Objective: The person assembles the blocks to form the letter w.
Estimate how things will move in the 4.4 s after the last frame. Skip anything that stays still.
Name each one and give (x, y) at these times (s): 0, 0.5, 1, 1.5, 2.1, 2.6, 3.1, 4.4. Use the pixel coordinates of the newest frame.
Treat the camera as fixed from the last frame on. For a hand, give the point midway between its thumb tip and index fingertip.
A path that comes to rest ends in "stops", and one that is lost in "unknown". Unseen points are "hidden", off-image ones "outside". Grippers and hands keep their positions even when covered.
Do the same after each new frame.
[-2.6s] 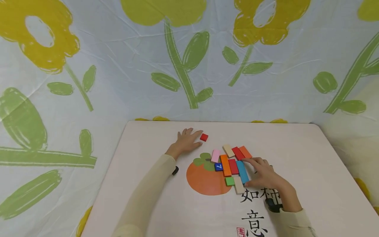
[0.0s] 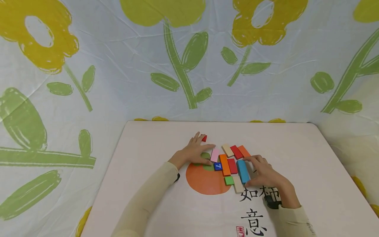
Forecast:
pink rectangular block: (215, 155) (215, 156) (198, 152) (180, 148) (156, 151) stops
long light blue block: (243, 172) (243, 171) (232, 164) (209, 160) (182, 161) (169, 164) (168, 163) (163, 163)
right hand: (245, 173) (246, 172) (234, 166) (210, 161) (184, 161) (171, 164) (169, 164) (164, 163)

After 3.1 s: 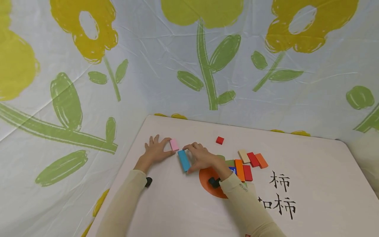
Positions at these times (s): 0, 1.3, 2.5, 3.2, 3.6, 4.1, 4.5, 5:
right hand: (185, 161) (180, 160) (181, 160) (190, 159) (200, 159) (220, 159) (232, 161) (240, 166)

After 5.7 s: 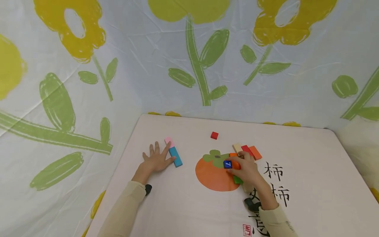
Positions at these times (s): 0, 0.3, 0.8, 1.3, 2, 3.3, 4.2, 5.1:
dark blue square block with a 7: (228, 165) (228, 164) (227, 164) (227, 163) (217, 159) (186, 164) (185, 167) (185, 168)
right hand: (230, 165) (229, 165) (229, 165) (229, 164) (219, 160) (187, 167) stops

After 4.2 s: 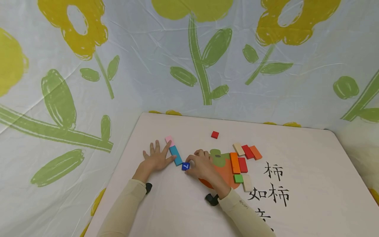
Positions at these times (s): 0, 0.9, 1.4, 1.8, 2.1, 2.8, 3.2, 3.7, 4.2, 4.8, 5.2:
right hand: (186, 169) (186, 168) (187, 168) (194, 163) (203, 160) (228, 156) (247, 147) (256, 142) (257, 151) stops

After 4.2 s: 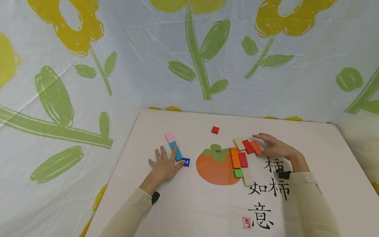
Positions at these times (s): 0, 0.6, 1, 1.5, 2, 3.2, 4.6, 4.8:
short coral orange block: (256, 147) (256, 147) (256, 146) (257, 144) (248, 140) (204, 145) (195, 154) (195, 154)
right hand: (257, 146) (257, 148) (257, 148) (258, 145) (250, 141) (206, 148) (197, 157) (197, 156)

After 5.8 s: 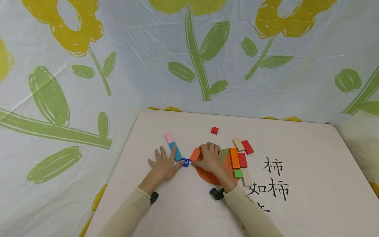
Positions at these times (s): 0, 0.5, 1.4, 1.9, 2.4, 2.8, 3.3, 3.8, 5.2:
plain wooden block: (248, 177) (248, 177) (248, 177) (248, 177) (248, 177) (248, 177) (249, 178) (249, 178) (222, 140)
right hand: (196, 157) (196, 157) (215, 153) (242, 161) (250, 175) (250, 180) (250, 180) (250, 179) (224, 143)

